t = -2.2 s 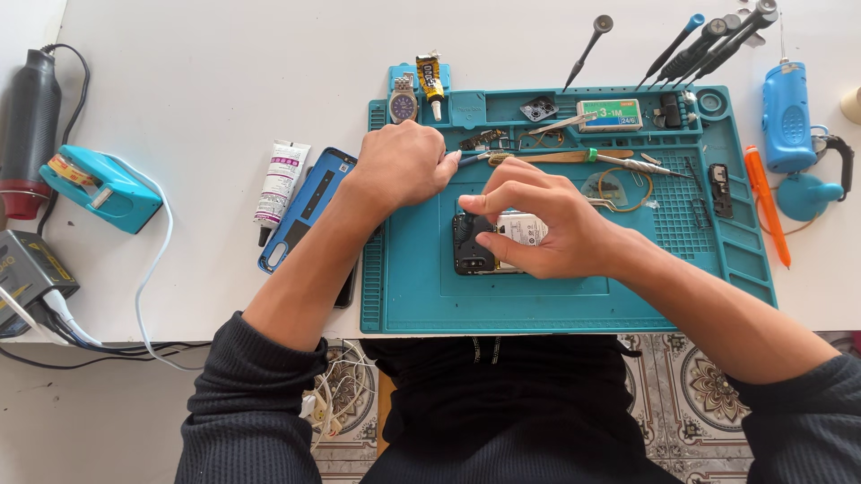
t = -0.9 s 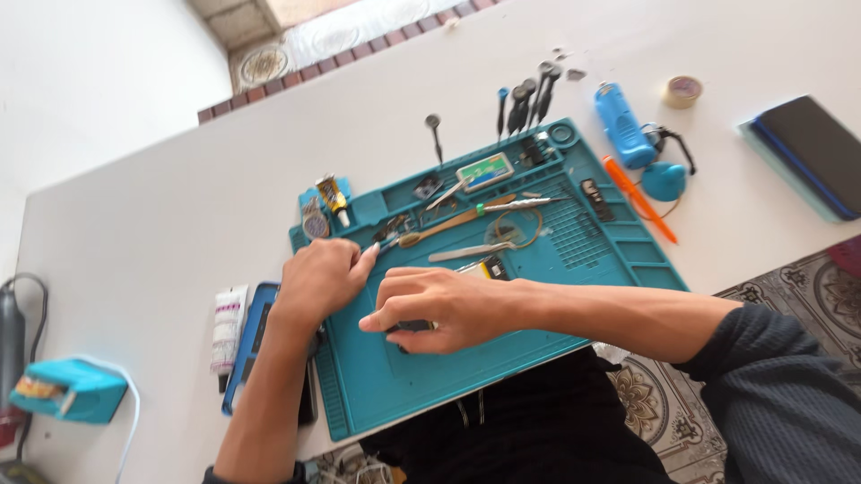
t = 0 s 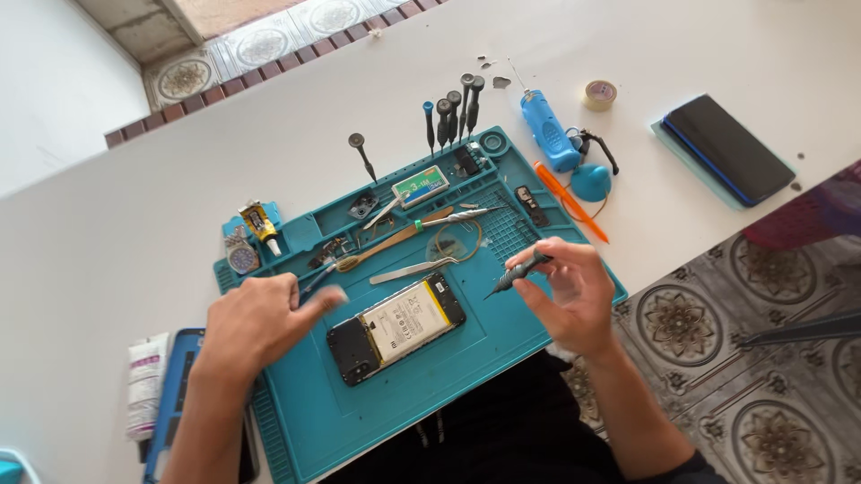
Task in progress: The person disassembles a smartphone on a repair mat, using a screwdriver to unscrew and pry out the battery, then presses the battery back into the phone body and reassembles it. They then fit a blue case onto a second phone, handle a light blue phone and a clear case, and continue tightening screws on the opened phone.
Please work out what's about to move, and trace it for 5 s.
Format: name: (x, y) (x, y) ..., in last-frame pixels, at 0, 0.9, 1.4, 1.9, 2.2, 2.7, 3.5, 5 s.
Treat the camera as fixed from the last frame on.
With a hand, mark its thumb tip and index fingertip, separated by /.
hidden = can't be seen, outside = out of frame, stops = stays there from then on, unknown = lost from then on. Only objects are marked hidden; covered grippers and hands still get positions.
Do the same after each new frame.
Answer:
dark grey precision screwdriver: (518, 272) (467, 298) (459, 299) (456, 314) (461, 310) (459, 314) (457, 307) (451, 309)
left hand: (347, 302)/(288, 320) (324, 278)/(283, 324) (320, 278)/(283, 321) (318, 283)/(283, 320) stops
right hand: (517, 282)/(537, 241) (474, 308)/(474, 275) (459, 311)/(460, 280) (459, 323)/(456, 298) (460, 322)/(460, 297) (464, 329)/(457, 297) (459, 325)/(457, 294) (456, 324)/(453, 297)

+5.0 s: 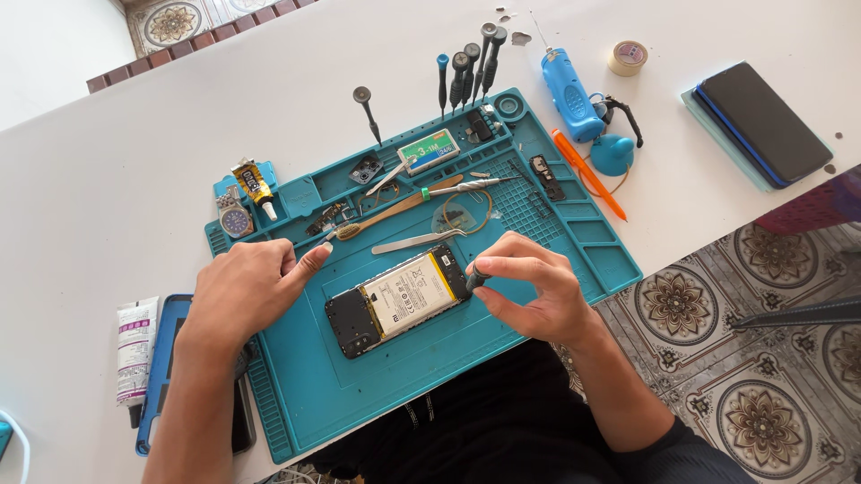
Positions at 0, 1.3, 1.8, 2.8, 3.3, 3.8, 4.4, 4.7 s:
dark grey precision screwdriver: (475, 277) (473, 281) (467, 285) (464, 286) stops
left hand: (327, 251)/(286, 288) (330, 251)/(281, 292) (327, 251)/(281, 293) (326, 252)/(282, 290) (327, 253)/(284, 293) (325, 254)/(283, 292) (406, 347)/(373, 269) (409, 340)/(382, 267)
right hand: (477, 293)/(479, 264) (482, 291)/(487, 260) (470, 300)/(477, 267) (456, 307)/(463, 276) (465, 309)/(468, 278) (457, 301)/(459, 278) (466, 305)/(467, 272) (460, 298)/(464, 271)

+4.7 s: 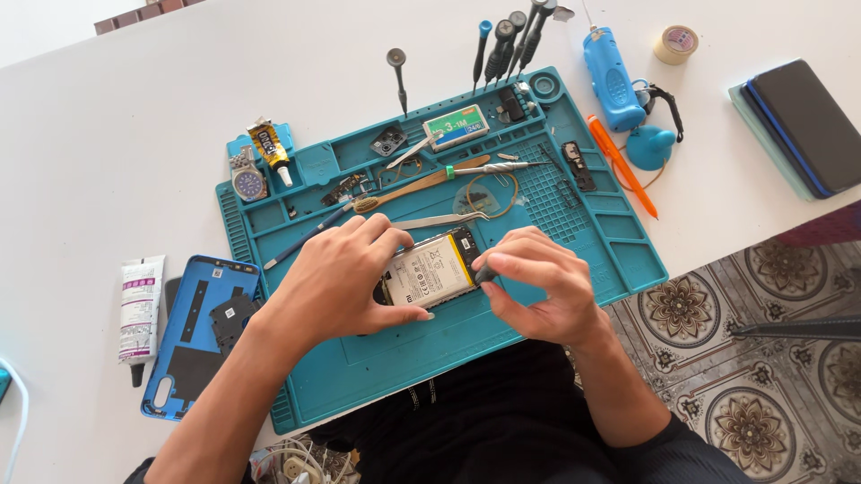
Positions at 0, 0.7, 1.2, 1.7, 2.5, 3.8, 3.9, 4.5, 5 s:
opened smartphone with exposed battery: (410, 278) (417, 340) stops
dark grey precision screwdriver: (484, 273) (502, 258) (486, 271) (481, 278) (495, 270) (494, 281) (493, 281) (485, 293) (486, 292)
left hand: (424, 321)/(402, 244) (422, 377)/(406, 302) (417, 393)/(412, 298) (417, 385)/(410, 298) (418, 381)/(408, 298) stops
right hand: (483, 283)/(494, 255) (498, 268)/(521, 236) (484, 283)/(501, 251) (481, 287)/(493, 260) (485, 284)/(508, 248) (483, 296)/(503, 257) (482, 296)/(503, 258) (479, 316)/(491, 270) (493, 306)/(496, 273)

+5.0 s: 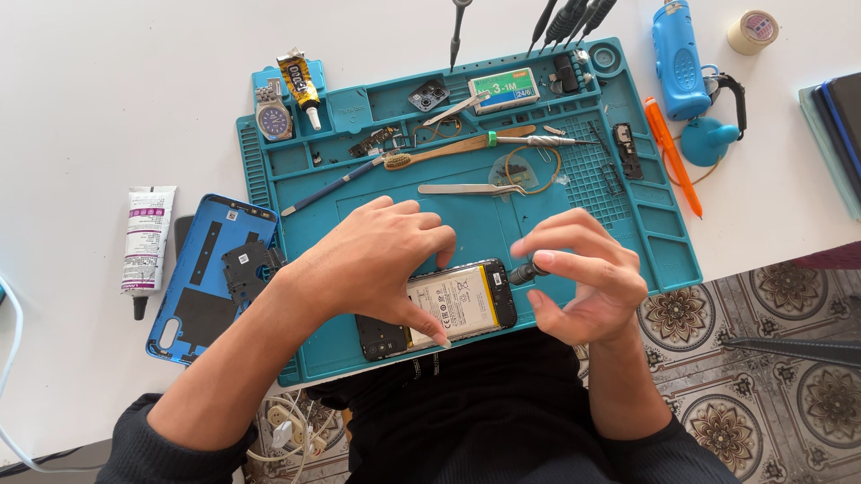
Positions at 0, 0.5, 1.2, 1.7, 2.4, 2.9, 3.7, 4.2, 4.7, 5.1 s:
right hand: (527, 287)/(542, 253) (516, 279)/(534, 248) (516, 283)/(545, 250) (508, 288)/(534, 253) (514, 291)/(525, 261) (502, 291)/(525, 257) (505, 293)/(525, 267) (502, 296)/(520, 269) (513, 292)/(525, 270) (509, 299)/(517, 277)

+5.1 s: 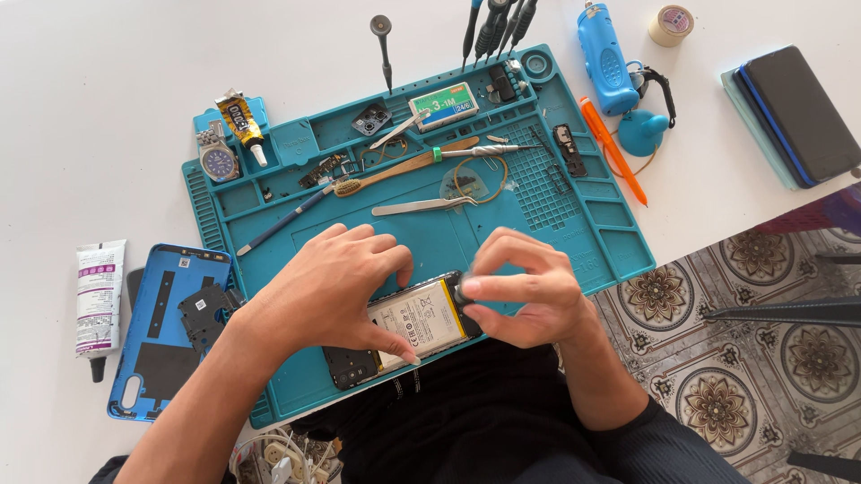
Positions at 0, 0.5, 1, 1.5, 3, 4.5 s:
opened smartphone with exposed battery: (404, 329) (404, 330) (404, 329) (402, 322) (408, 296) (406, 296)
dark grey precision screwdriver: (463, 292) (464, 287) (482, 273) (498, 257) (478, 266) (470, 274)
left hand: (413, 372)/(400, 282) (413, 372)/(401, 284) (410, 388)/(396, 284) (408, 369)/(397, 283) (415, 334)/(393, 258) (417, 338)/(394, 257)
right hand: (466, 309)/(465, 288) (466, 304)/(468, 283) (472, 289)/(494, 255) (489, 271)/(522, 236) (467, 279)/(488, 247) (476, 282)/(481, 253)

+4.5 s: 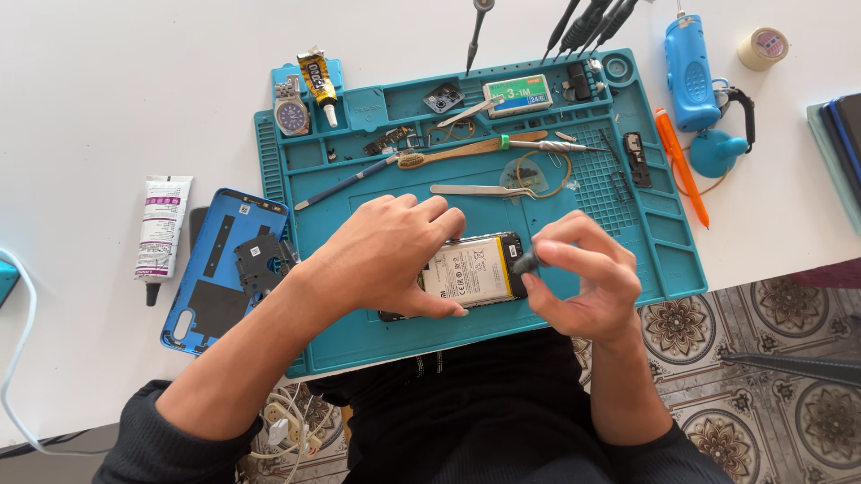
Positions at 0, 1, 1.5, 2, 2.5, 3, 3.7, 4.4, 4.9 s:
dark grey precision screwdriver: (526, 262) (517, 265) (524, 263) (537, 256) (539, 255) (542, 247) (569, 190) (544, 203) (544, 203)
blue phone back cover: (225, 272) (225, 272) (225, 272) (225, 272) (225, 272) (225, 272) (225, 264) (333, 282) (338, 269)
black plastic motherboard cover: (265, 263) (265, 263) (265, 263) (265, 263) (285, 263) (381, 200) stops
left hand: (458, 318)/(446, 236) (458, 322)/(441, 237) (466, 320)/(445, 236) (339, 295)/(291, 212) (314, 309)/(271, 232) (291, 301)/(151, 241) (243, 318)/(145, 265) (272, 271)/(251, 254) (353, 315)/(283, 286)
right hand: (527, 272)/(545, 242) (525, 272)/(535, 243) (517, 270)/(539, 238) (523, 265)/(547, 226) (525, 264)/(548, 223) (532, 253)/(557, 213) (565, 197)/(585, 152) (479, 324)/(476, 235) (483, 322)/(485, 240)

